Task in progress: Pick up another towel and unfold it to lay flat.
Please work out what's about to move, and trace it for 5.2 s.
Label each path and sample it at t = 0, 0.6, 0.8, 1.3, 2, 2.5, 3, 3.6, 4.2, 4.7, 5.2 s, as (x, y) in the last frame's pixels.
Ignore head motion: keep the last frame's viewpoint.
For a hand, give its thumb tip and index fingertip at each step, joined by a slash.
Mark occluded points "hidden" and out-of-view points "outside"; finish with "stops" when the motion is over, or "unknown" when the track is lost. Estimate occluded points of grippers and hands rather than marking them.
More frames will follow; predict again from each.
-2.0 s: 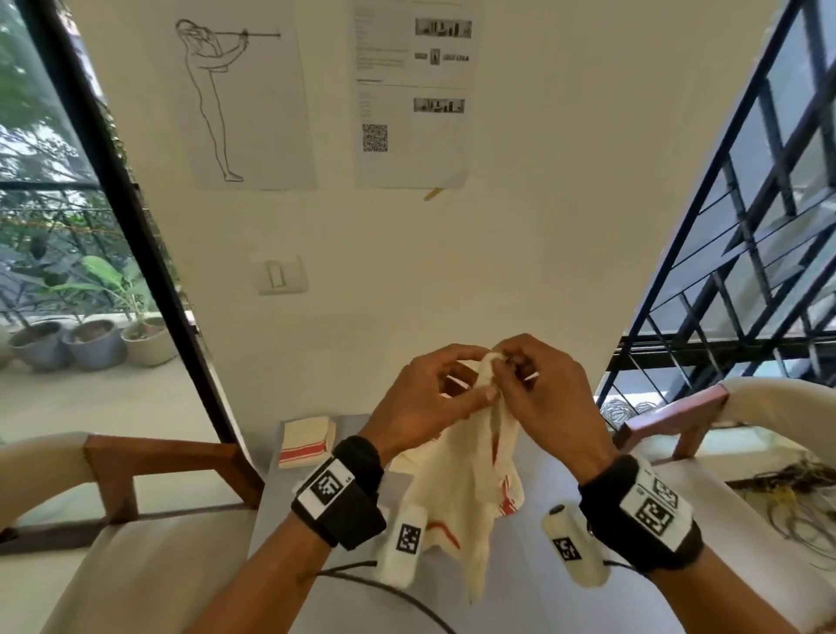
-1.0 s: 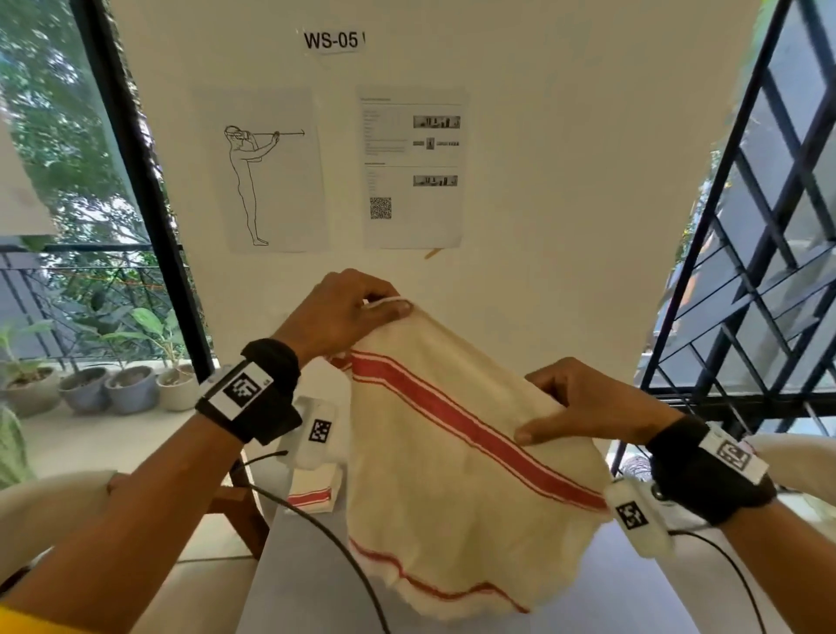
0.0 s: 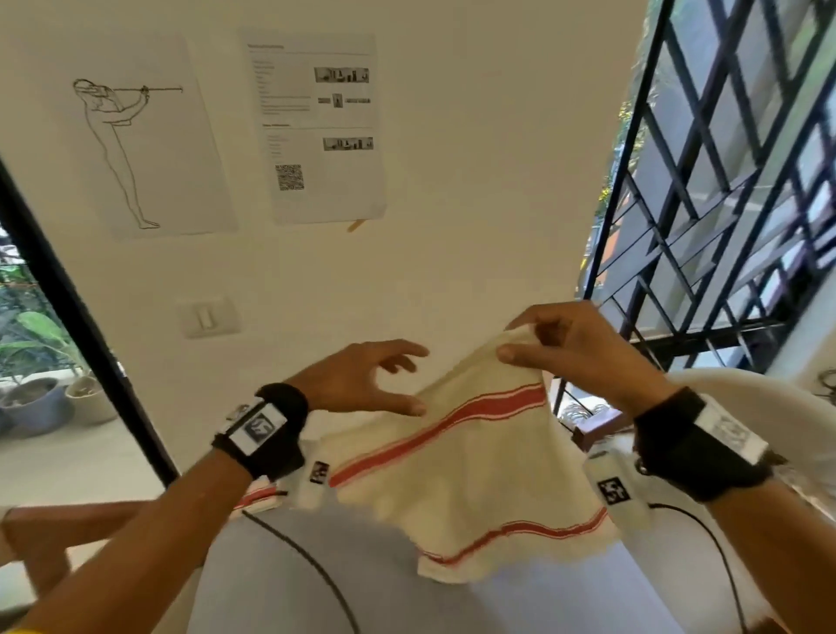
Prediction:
cream towel with red stripes: (483, 471) (509, 487) (506, 511) (610, 439) (459, 542) (400, 589) (395, 593) (394, 596) (390, 582) (370, 590) (340, 619)
left hand: (425, 412)/(431, 360) (480, 326)/(490, 332) (439, 344)/(441, 347) (468, 323)/(475, 323) (380, 463)/(374, 455) (302, 518)/(303, 497) outside/(345, 607) outside outside outside outside
right hand: (503, 351)/(503, 341) (539, 510)/(525, 471) (603, 524)/(598, 500) (742, 477)/(740, 463) outside outside outside outside (485, 526)/(487, 535) (440, 476)/(437, 472) (325, 499)/(321, 498)

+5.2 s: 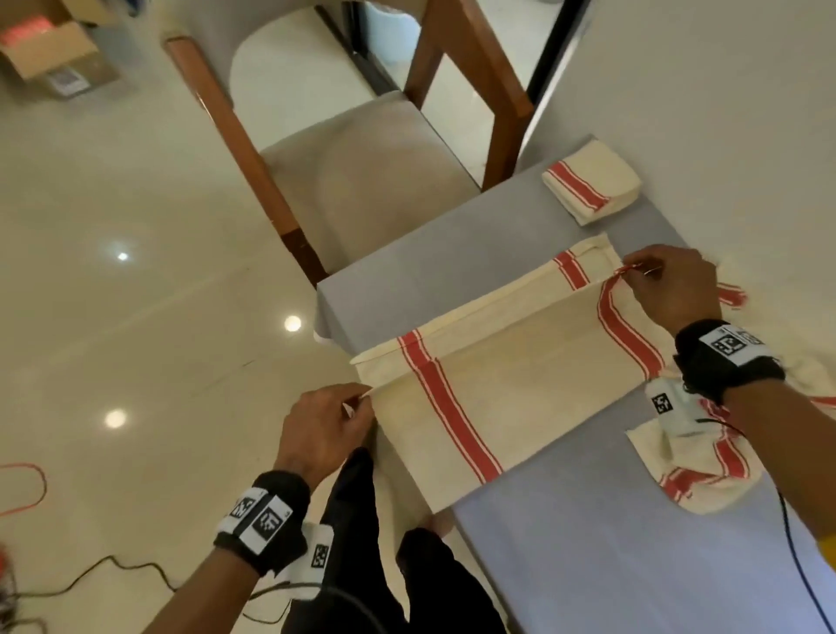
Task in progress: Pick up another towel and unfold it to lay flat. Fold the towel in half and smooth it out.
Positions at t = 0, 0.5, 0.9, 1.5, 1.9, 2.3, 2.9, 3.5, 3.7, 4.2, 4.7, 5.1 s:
cream towel with red stripes: (516, 373) (509, 362) (504, 367) (519, 364) (572, 527) (543, 498) (552, 496) (564, 484) (564, 478) stops
left hand: (371, 397)/(377, 400) (395, 370)/(377, 351) (385, 362)/(377, 348) (349, 289)/(369, 278) (494, 299)/(504, 289) (515, 334)/(521, 321) (527, 320)/(524, 310) (554, 305)/(554, 301) (567, 305)/(563, 300) (549, 314)/(557, 306) (606, 418)/(608, 402) (616, 415)/(614, 413)
right hand: (628, 273)/(626, 266) (568, 251)/(568, 239) (608, 304)/(612, 291) (721, 491)/(742, 456) outside (690, 605)/(708, 596) (702, 606)/(707, 604) (716, 612)/(714, 609) (713, 620)/(708, 612) (705, 591)/(713, 576) (617, 457)/(627, 450) (631, 457)/(634, 457)

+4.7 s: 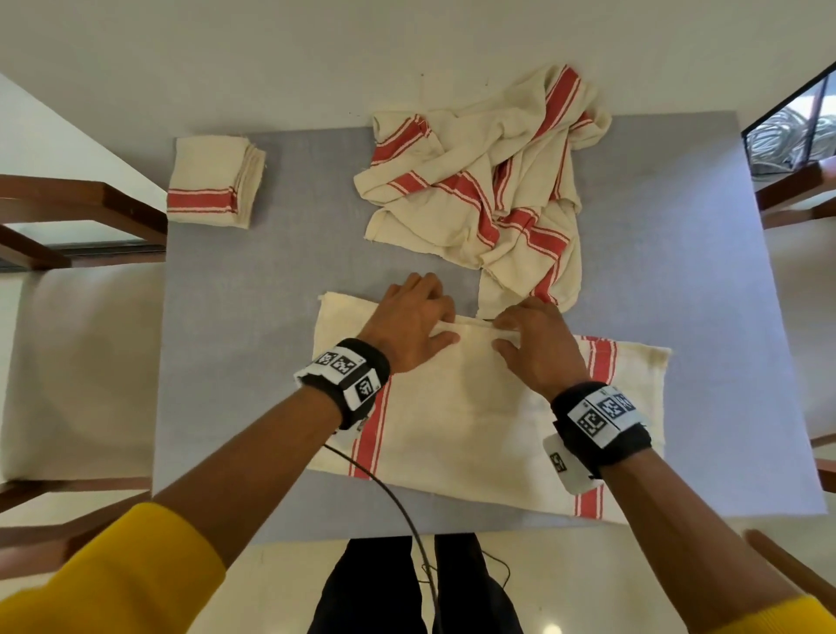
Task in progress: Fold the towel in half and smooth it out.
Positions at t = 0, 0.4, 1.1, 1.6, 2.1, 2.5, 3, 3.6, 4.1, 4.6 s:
left hand: (455, 336)/(445, 321) (460, 320)/(458, 320) (388, 309)/(380, 306) (423, 398)/(421, 358) (379, 420)/(339, 376) (470, 388)/(464, 344) (400, 367)/(376, 317) (428, 438)/(394, 395) (626, 518)/(605, 475) (637, 536)/(652, 518)
right hand: (496, 345)/(497, 330) (503, 332)/(505, 330) (491, 333)/(502, 324) (447, 406)/(456, 367) (596, 438)/(634, 395) (477, 389)/(493, 347) (530, 374)/(569, 326) (506, 457)/(526, 401) (676, 418)/(689, 377) (659, 419)/(669, 424)

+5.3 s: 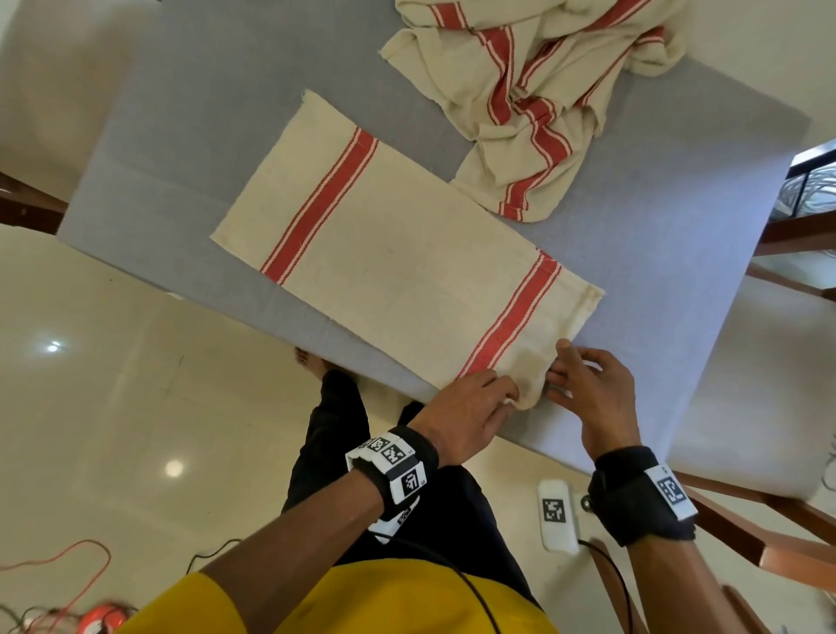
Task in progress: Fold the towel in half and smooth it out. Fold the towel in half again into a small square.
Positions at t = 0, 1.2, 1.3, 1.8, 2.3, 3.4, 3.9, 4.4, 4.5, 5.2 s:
cream towel with red stripes: (408, 259) (337, 228) (324, 214) (293, 199) (297, 200) (332, 207) (337, 201) (335, 209) stops
left hand: (506, 406)/(512, 398) (300, 308)/(295, 301) (273, 296)/(267, 289) (222, 239)/(210, 240) (214, 237)/(203, 235) (321, 180)/(334, 142) (319, 208)/(332, 158) (288, 207)/(295, 151) (288, 207)/(295, 151) outside
right hand: (565, 338)/(566, 346) (389, 164)/(399, 143) (354, 147)/(363, 135) (305, 118)/(312, 82) (310, 110)/(313, 93) (332, 198)/(357, 161) (353, 200)/(399, 171) (365, 243)/(426, 232) (367, 243)/(428, 233) (346, 171)/(411, 166)

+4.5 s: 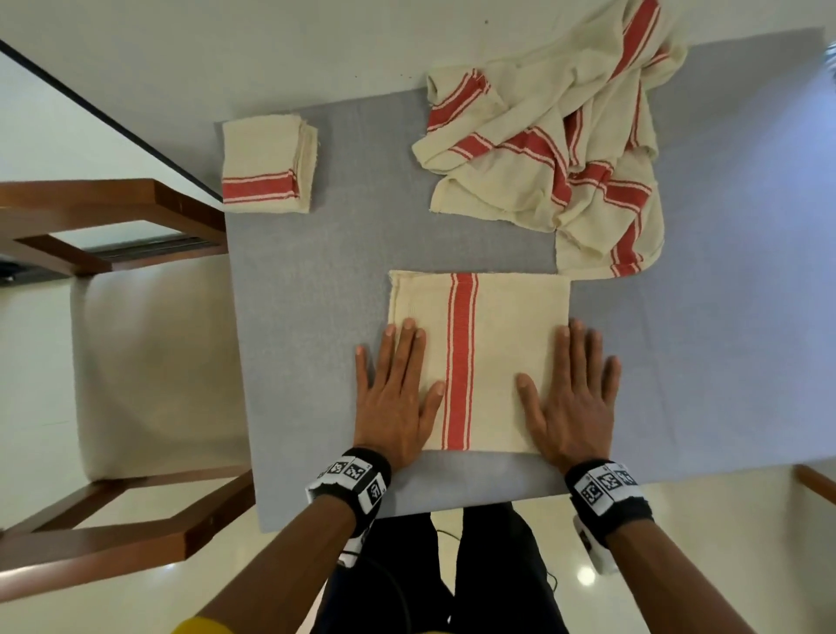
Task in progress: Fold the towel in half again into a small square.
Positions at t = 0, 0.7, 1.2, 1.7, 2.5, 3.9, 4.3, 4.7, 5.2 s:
cream towel with red stripes: (478, 362) (480, 365) (470, 361) (479, 361) (482, 359) (449, 364) (433, 365) (418, 366) (419, 366)
stack of folded striped towels: (269, 163) (264, 149) stops
left hand: (437, 385)/(414, 335) (317, 223)/(301, 203) (432, 314)/(434, 275) (459, 381)/(441, 330) (452, 374)/(448, 350) (498, 419)/(486, 411) (429, 421)/(409, 405) (407, 420)/(392, 424) (396, 412)/(381, 424)
right hand: (528, 376)/(570, 332) (474, 327)/(519, 285) (451, 332)/(475, 283) (489, 359)/(521, 314) (559, 337)/(569, 328) (486, 294)/(501, 293) (412, 294)/(429, 289) (384, 287)/(395, 287) (385, 288)/(395, 291)

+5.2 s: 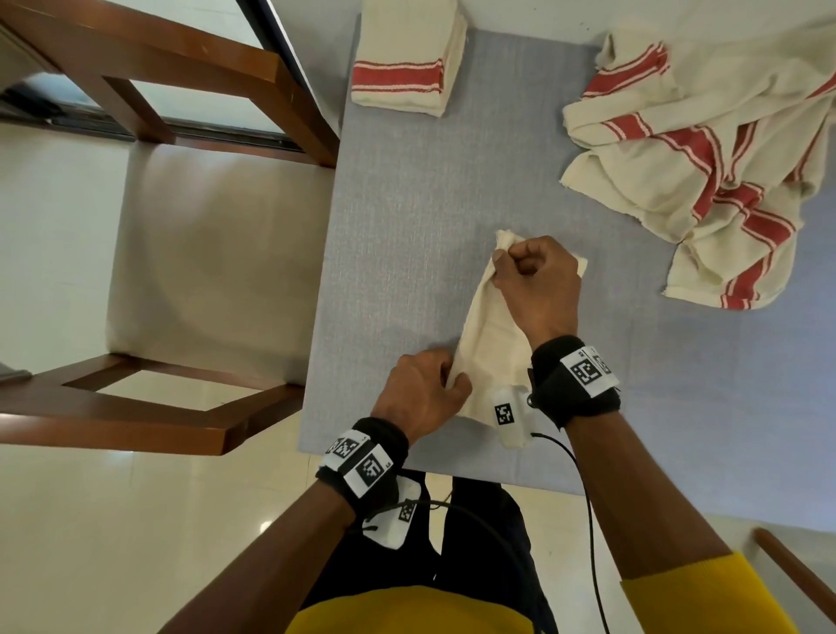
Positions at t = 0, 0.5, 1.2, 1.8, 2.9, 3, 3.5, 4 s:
cream towel with red stripes: (509, 337) (515, 332) (516, 332) (518, 328) (560, 283) (603, 226) (553, 331) (534, 407)
left hand: (468, 375)/(448, 382) (517, 315)/(518, 270) (510, 312)/(512, 264) (487, 349)/(486, 300) (492, 303)/(454, 217) (551, 248)/(494, 113) (500, 387)/(519, 372) (471, 451)/(506, 419)
right hand: (502, 248)/(510, 254) (512, 309)/(538, 263) (492, 364)/(517, 308) (505, 414)/(505, 353) (583, 246)/(583, 199) (631, 212)/(633, 159) (564, 407)/(552, 387) (521, 498)/(524, 477)

